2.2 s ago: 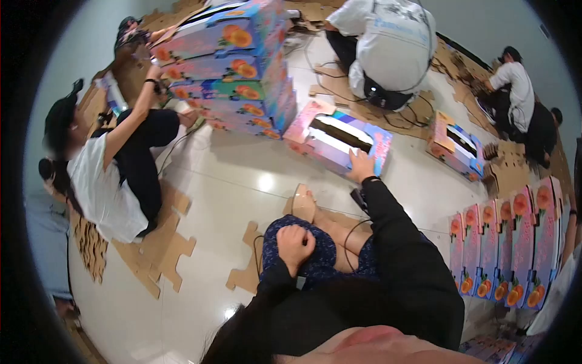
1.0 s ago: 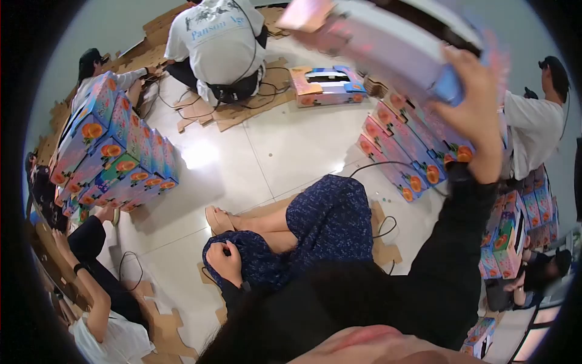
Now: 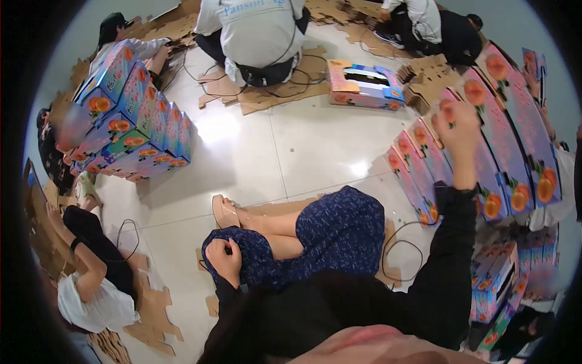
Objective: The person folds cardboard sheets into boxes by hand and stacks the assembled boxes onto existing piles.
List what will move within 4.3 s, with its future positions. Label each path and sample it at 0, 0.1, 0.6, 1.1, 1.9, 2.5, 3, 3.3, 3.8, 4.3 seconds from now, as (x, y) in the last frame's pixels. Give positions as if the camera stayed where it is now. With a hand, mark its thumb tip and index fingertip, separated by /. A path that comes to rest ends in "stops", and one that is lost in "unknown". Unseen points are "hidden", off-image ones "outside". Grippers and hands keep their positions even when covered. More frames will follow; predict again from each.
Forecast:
peach-print cardboard box: (366, 86) (366, 86) (364, 83) (360, 97) (296, 156) (246, 112) (80, 90) hidden (41, 143) (44, 145)
left hand: (232, 241)/(228, 248) (231, 240)/(227, 248) (231, 232)/(228, 236) (233, 231)/(230, 236) (231, 241)/(229, 249) (231, 246)/(229, 252) (230, 248)/(227, 250) (231, 249)/(227, 249) (229, 242)/(226, 243) (231, 243)/(227, 244)
right hand: (440, 113)/(447, 107) (388, 120)/(395, 111) (329, 80)/(338, 76) (330, 110)/(341, 98) (330, 180)/(324, 150) (285, 127)/(286, 91) (192, 66)/(174, 12) unknown

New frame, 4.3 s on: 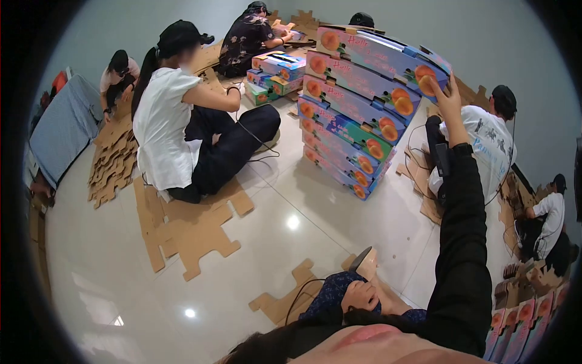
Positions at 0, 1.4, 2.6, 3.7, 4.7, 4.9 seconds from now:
peach-print cardboard box: (384, 56) (266, 133) stops
left hand: (377, 294)/(374, 293) (369, 304)/(363, 306) (368, 312)/(361, 312) (369, 304)/(363, 305) stops
right hand: (431, 78)/(447, 70) (452, 346)/(460, 346) (460, 360)/(463, 360) unknown

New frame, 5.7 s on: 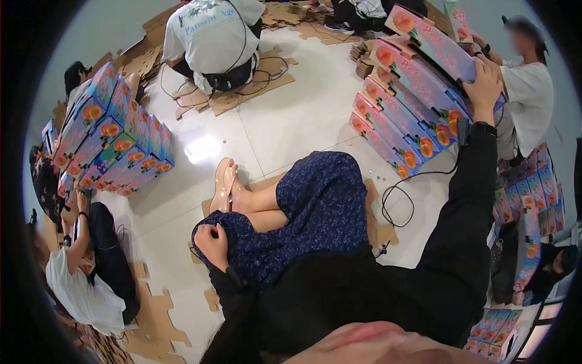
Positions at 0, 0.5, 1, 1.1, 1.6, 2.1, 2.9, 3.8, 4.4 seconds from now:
peach-print cardboard box: (441, 50) (369, 42) (264, 105) (270, 95) (306, 108) stops
peach-print cardboard box: (418, 84) (418, 84) (418, 84) (418, 84) (418, 84) (426, 76) (397, 77) (304, 176) (306, 108)
left hand: (218, 225)/(214, 234) (218, 222)/(214, 228) (218, 223)/(215, 229) (218, 222)/(215, 229) (218, 220)/(215, 227) (218, 220)/(214, 225) (275, 150)/(268, 123) (248, 221)/(254, 217) (259, 153)/(258, 147)
right hand: (467, 78)/(476, 56) (448, 95)/(459, 54) (309, 105)/(301, 72) (307, 93)/(301, 67) (365, 119)/(363, 100) (442, 110)/(456, 87) (447, 131)/(464, 98) (362, 192)/(380, 151) (344, 120)/(361, 114)

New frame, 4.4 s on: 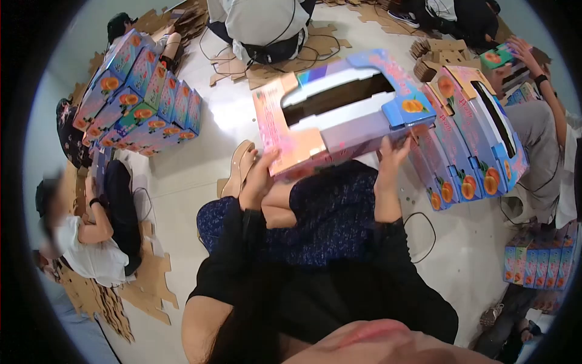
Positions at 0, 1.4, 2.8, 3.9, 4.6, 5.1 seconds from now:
peach-print cardboard box: (344, 107) (344, 107) (310, 160) stops
peach-print cardboard box: (341, 111) (347, 82) (306, 114) stops
left hand: (276, 152)/(279, 142) (297, 97)/(294, 100) (249, 150)/(257, 146) (301, 130)/(289, 110) (306, 133)/(294, 115) (306, 134)/(293, 116)
right hand: (383, 138)/(407, 133) (393, 101)/(397, 103) (360, 126)/(370, 131) (357, 135)/(369, 121) (325, 161)/(335, 116) (334, 167)/(336, 117)

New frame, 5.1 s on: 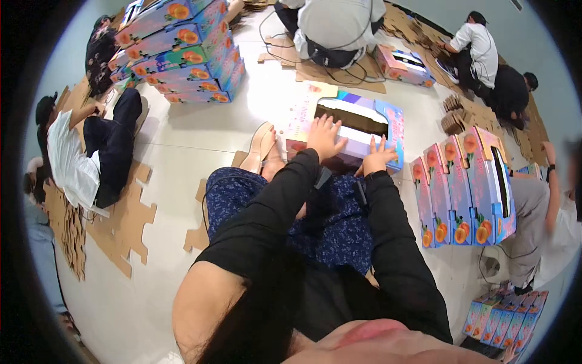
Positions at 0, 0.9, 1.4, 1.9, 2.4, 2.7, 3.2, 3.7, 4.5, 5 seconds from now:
peach-print cardboard box: (164, 14) (164, 14) (164, 14) (178, 9) (256, 27) (347, 105) (357, 106) (359, 109) stops
left hand: (345, 139)/(339, 120) (307, 160)/(309, 141) (304, 140)/(309, 137) (285, 137)/(288, 121) (224, 126)/(231, 122) (243, 118)/(254, 107) (295, 127)/(283, 109) (309, 112)/(307, 101) (305, 112)/(305, 100) (305, 114)/(305, 101)
right hand: (357, 178)/(373, 135) (367, 146)/(378, 111) (155, 13)/outside (172, 18)/(164, 2) (322, 26)/outside (407, 137)/(396, 102) (386, 147)/(400, 117) (363, 148)/(377, 125) (358, 151)/(376, 131) (366, 159)/(377, 134)

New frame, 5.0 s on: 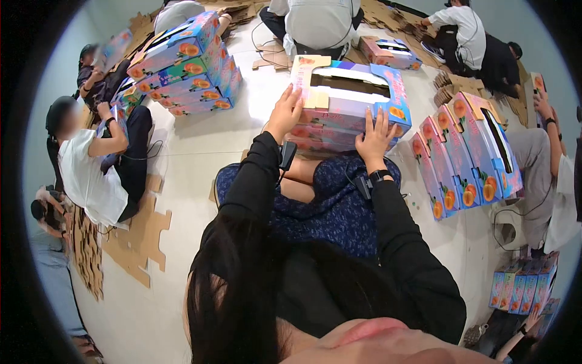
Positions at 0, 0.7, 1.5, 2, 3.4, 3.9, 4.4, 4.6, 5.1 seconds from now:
peach-print cardboard box: (327, 147) (327, 147) (327, 147) (327, 147) (337, 148) (337, 142) (331, 134) (330, 131) (329, 127)
peach-print cardboard box: (332, 135) (332, 135) (332, 135) (332, 135) (335, 131) (330, 124) (320, 114) (318, 111) (317, 107)
peach-print cardboard box: (350, 93) (350, 91) (350, 91) (350, 91) (347, 97) (342, 86) (333, 79) (331, 77) (330, 72)
left hand: (301, 101)/(299, 90) (305, 100)/(300, 91) (329, 92)/(314, 75) (328, 89)/(314, 72) (300, 142)/(283, 125) (300, 136)/(279, 117) (295, 126)/(274, 109) (293, 123)/(272, 108) (292, 121)/(272, 105)
right hand: (362, 135)/(368, 109) (362, 133)/(369, 108) (362, 129)/(368, 109) (360, 130)/(368, 107) (415, 132)/(397, 130) (407, 125)/(389, 127) (392, 113)/(376, 119) (389, 111)/(375, 116) (386, 107)/(377, 113)

